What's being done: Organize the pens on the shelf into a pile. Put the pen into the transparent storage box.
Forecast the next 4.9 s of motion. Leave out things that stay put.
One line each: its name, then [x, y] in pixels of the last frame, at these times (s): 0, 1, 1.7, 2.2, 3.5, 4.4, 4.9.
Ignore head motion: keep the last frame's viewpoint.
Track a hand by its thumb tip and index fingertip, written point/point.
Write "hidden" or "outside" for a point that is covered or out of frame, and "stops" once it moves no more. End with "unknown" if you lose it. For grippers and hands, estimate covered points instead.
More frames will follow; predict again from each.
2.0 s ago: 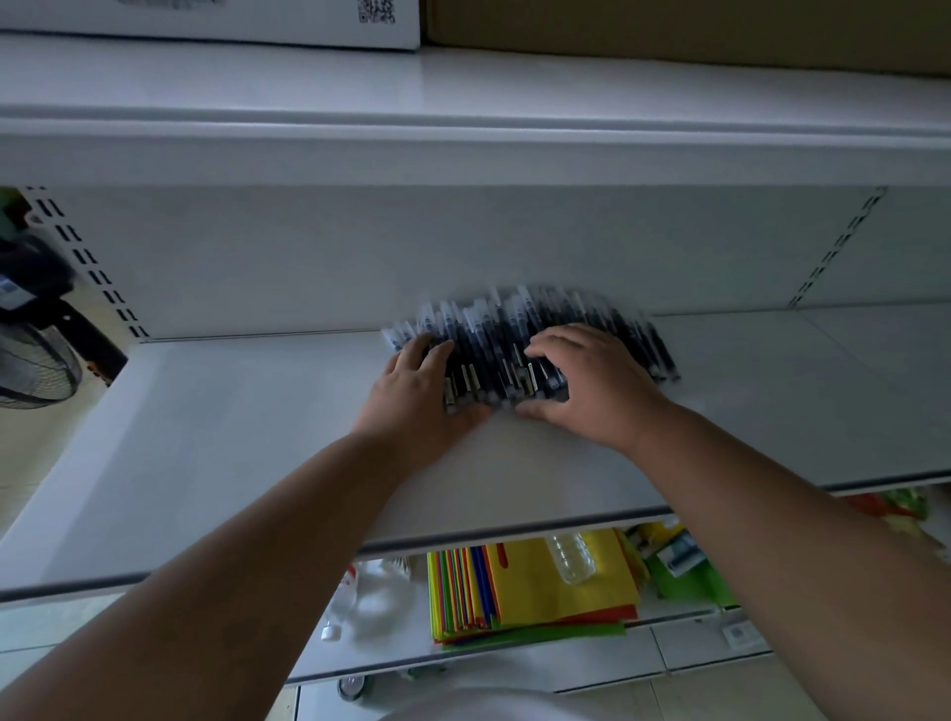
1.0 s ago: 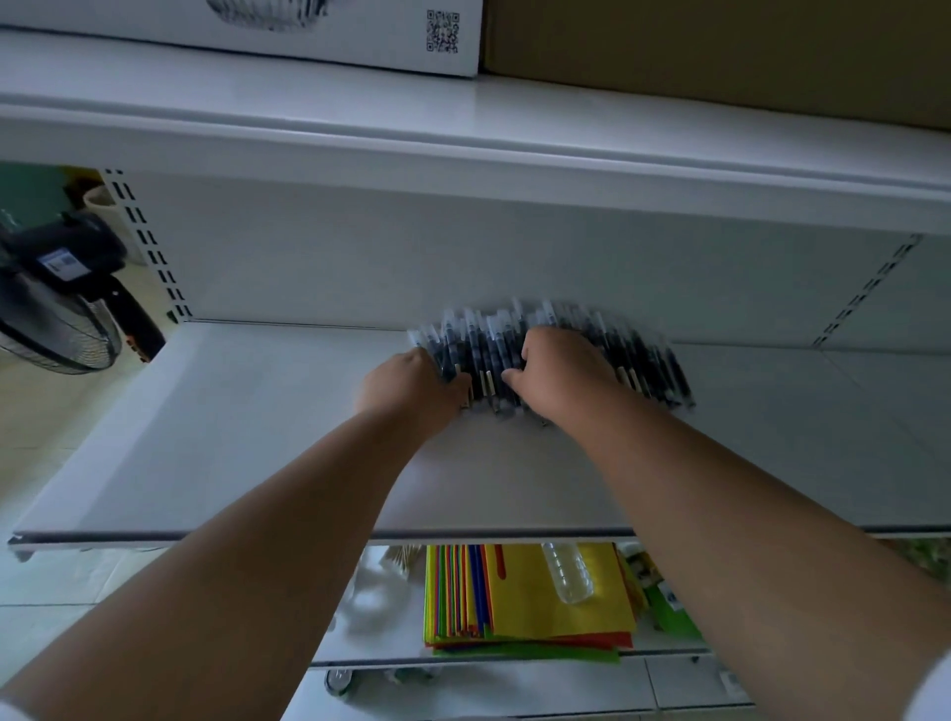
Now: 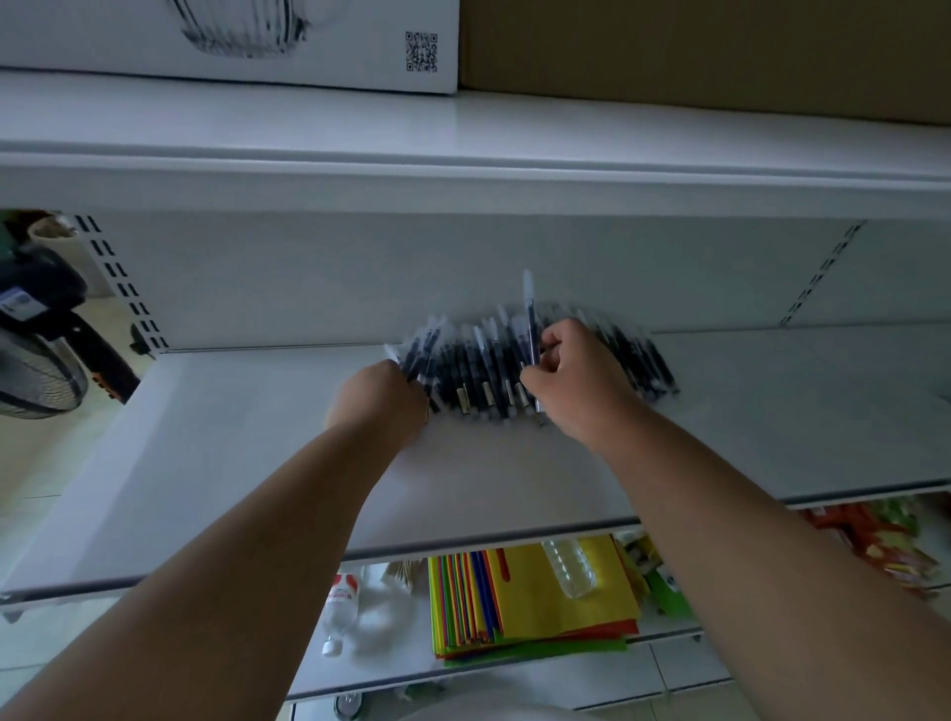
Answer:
black pen with clear cap: [532, 323] [937, 398] outside outside outside stops
black pen with clear cap: hidden [757, 375] [912, 349] outside outside outside outside
black pen with clear cap: hidden [738, 380] [888, 354] [945, 339] outside outside outside
left hand: [401, 384]/[398, 401] [741, 423]/[752, 432] [889, 373]/[882, 398] [949, 359]/outside outside outside outside
right hand: [525, 365]/[538, 341] [904, 386]/[912, 394] outside outside outside outside outside

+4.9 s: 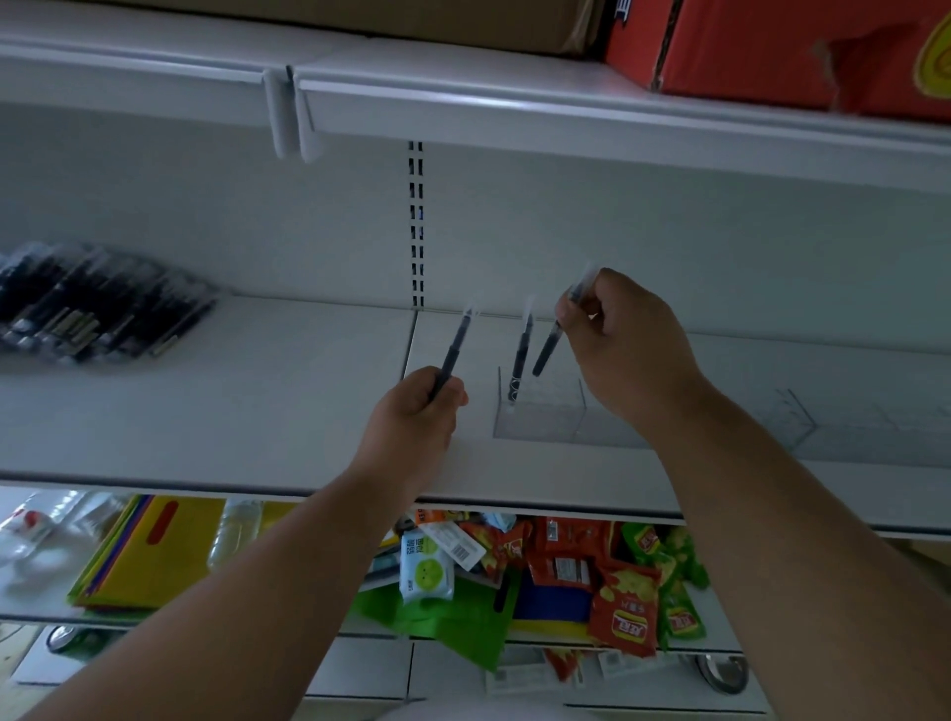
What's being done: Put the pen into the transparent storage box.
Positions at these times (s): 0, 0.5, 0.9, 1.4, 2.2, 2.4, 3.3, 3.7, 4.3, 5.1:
black pen with clear cap: [563, 323] [542, 358] stops
black pen with clear cap: [452, 351] [459, 355] [479, 367] [613, 325] [587, 320] [580, 321] [557, 358] stops
left hand: [452, 382]/[467, 402] [455, 389]/[461, 410] [466, 404]/[470, 430] [498, 409]/[504, 394] [515, 433]/[524, 391] [508, 431]/[524, 393] [506, 435]/[522, 395] [505, 430]/[512, 388] [335, 527]/[329, 491] outside
right hand: [564, 298]/[569, 314] [548, 339]/[547, 343] [519, 350]/[520, 356] [630, 288]/[627, 312] [592, 285]/[596, 304] [586, 285]/[591, 303] [554, 329]/[577, 352] [561, 348]/[584, 329] [386, 428]/[389, 378] outside

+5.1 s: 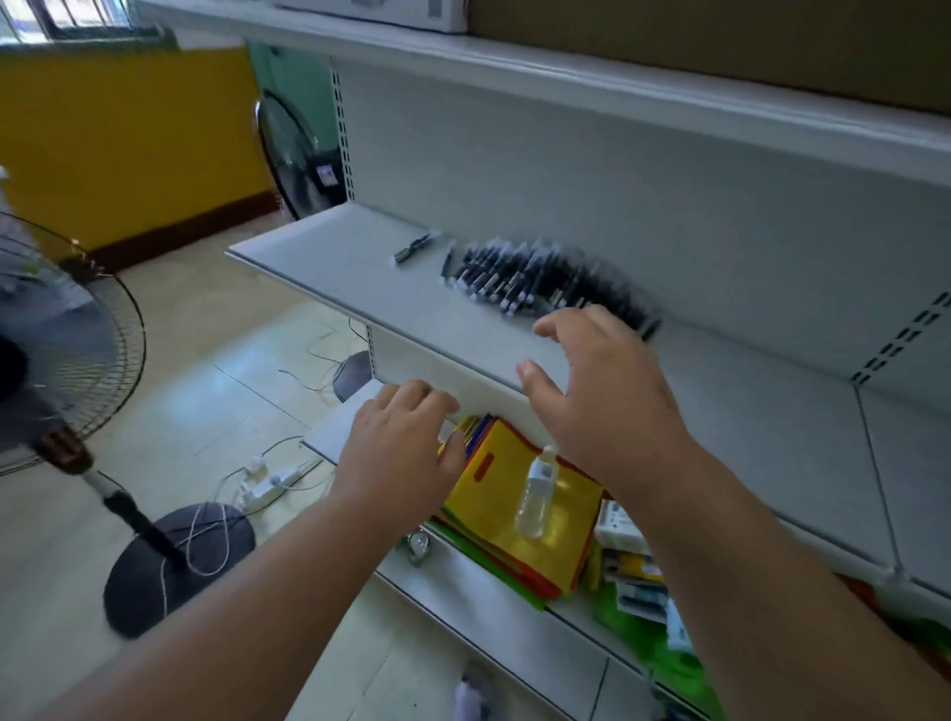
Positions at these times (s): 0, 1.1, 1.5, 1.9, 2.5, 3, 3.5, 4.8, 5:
black pen with clear cap: [449, 260] [449, 260] [449, 260] [448, 250] [456, 221] [639, 305] outside outside outside
black pen with clear cap: hidden [420, 232] [437, 229] [394, 188] [381, 188] [530, 264] [894, 523] outside outside
black pen with clear cap: hidden [414, 230] [434, 231] [393, 185] [382, 189] [531, 262] [871, 502] outside outside
left hand: [457, 431]/[452, 413] [416, 254]/[406, 240] [404, 248]/[401, 252] [386, 216]/[384, 225] [384, 221]/[366, 225] [520, 304]/[497, 309] [839, 534]/[834, 571] outside outside
right hand: [521, 356]/[533, 324] [437, 227]/[450, 220] [430, 222]/[443, 221] [433, 246]/[441, 249] [430, 241]/[439, 242] [580, 309]/[583, 302] outside outside outside

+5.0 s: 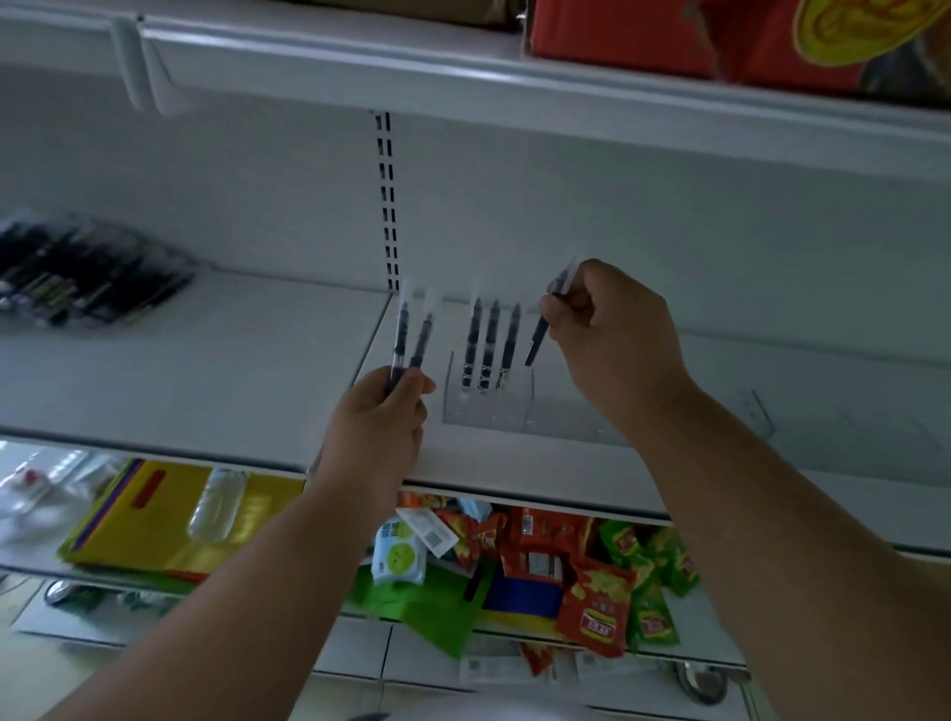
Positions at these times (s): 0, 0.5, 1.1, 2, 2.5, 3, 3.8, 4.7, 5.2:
black pen with clear cap: [551, 314] [530, 351] [522, 349] stops
black pen with clear cap: [422, 340] [421, 341] [495, 368] [553, 340] [550, 338] [540, 352] stops
black pen with clear cap: [401, 336] [401, 337] [462, 348] [446, 351] [454, 355] [465, 352] [601, 317] [564, 352] [564, 352]
left hand: [411, 376]/[431, 392] [409, 379]/[426, 394] [455, 394]/[471, 421] [445, 395]/[461, 423] [450, 399]/[464, 427] [464, 391]/[476, 422] [508, 437]/[515, 378] [491, 433]/[505, 371] [364, 492]/[367, 454]
right hand: [549, 295]/[563, 312] [525, 336]/[545, 348] [511, 343]/[510, 366] [559, 310]/[576, 328] [555, 304]/[578, 323] [520, 323]/[534, 340] [629, 280]/[632, 295] [565, 360]/[583, 357] [425, 419]/[439, 382]

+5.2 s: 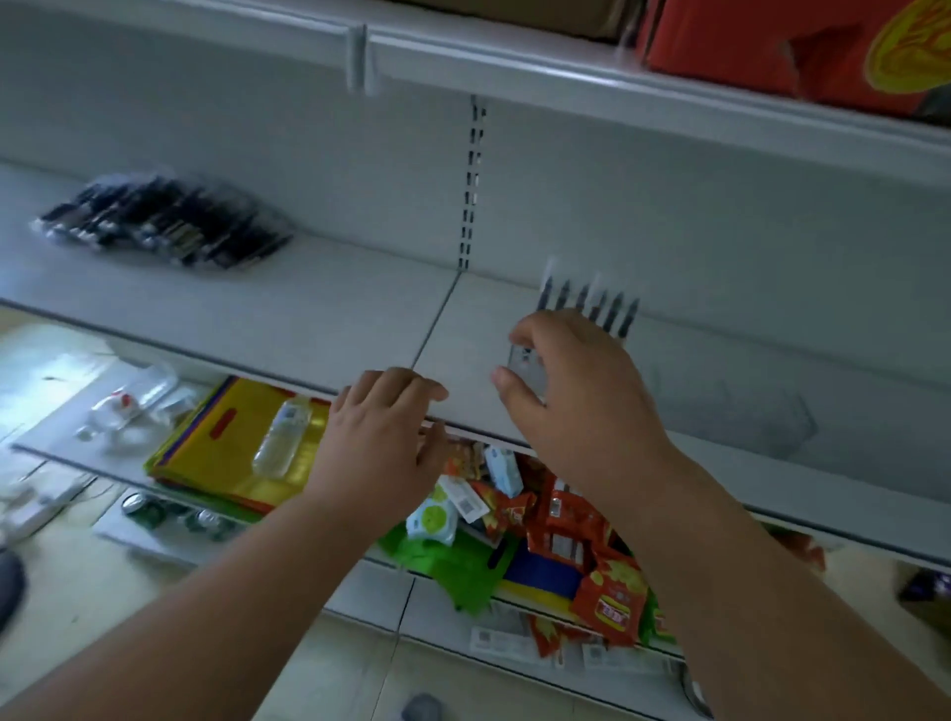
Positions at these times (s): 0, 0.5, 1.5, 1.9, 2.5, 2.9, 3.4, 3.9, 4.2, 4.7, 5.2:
black pen with clear cap: hidden hidden hidden hidden hidden hidden [22, 177] [65, 199] [60, 169] [10, 133] [88, 296]
black pen with clear cap: hidden hidden hidden hidden hidden hidden outside outside outside [0, 148] [136, 272]
black pen with clear cap: hidden hidden hidden hidden hidden hidden outside outside outside outside [129, 271]
left hand: [434, 427]/[436, 399] [201, 488]/[212, 462] outside outside [44, 215]/[41, 214] [51, 210]/[34, 220] outside outside outside outside [107, 316]/[115, 312]
right hand: [499, 366]/[512, 339] [238, 379]/[265, 328] outside outside/[1, 161] outside/[19, 165] outside/[30, 166] [17, 184]/[32, 181] [57, 215]/[77, 208] [47, 199]/[77, 192] [22, 176]/outside [92, 290]/[96, 318]

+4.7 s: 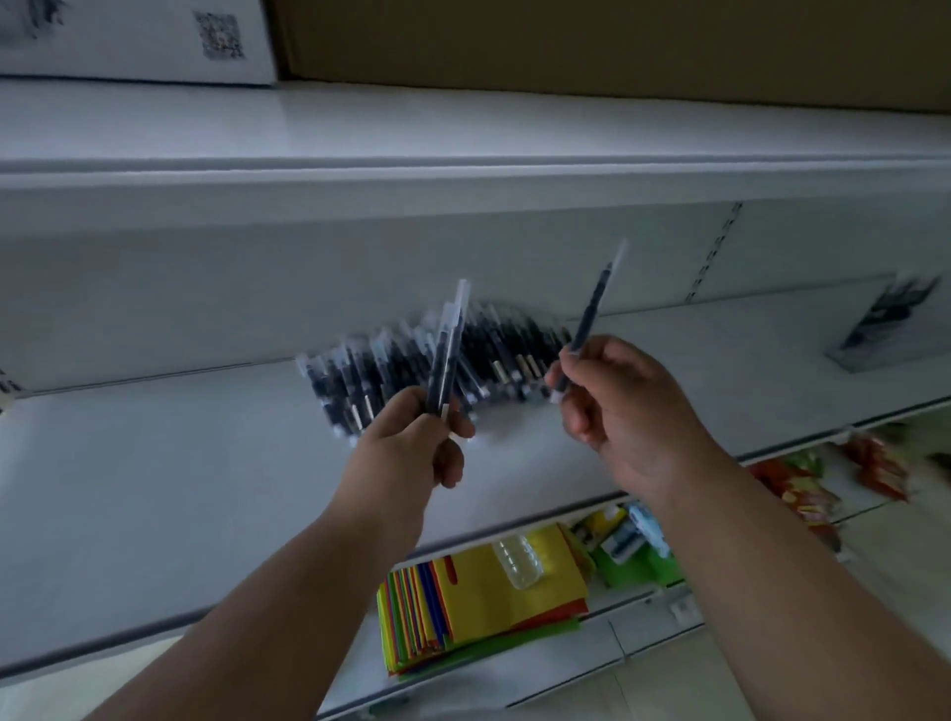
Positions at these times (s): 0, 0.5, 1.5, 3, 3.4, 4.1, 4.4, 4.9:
black pen with clear cap: [590, 317] outside outside outside outside stops
black pen with clear cap: [453, 342] [774, 402] [898, 328] [937, 312] [946, 309] outside outside outside
black pen with clear cap: [440, 358] [758, 405] [885, 328] [930, 318] [938, 315] [948, 309] [946, 312] outside
left hand: [437, 433]/[457, 418] [750, 457]/[778, 448] [876, 355]/[904, 363] [931, 346]/outside [940, 346]/outside [949, 340]/outside [947, 343]/outside outside
right hand: [564, 361]/[568, 372] outside/[946, 441] outside outside outside outside outside outside

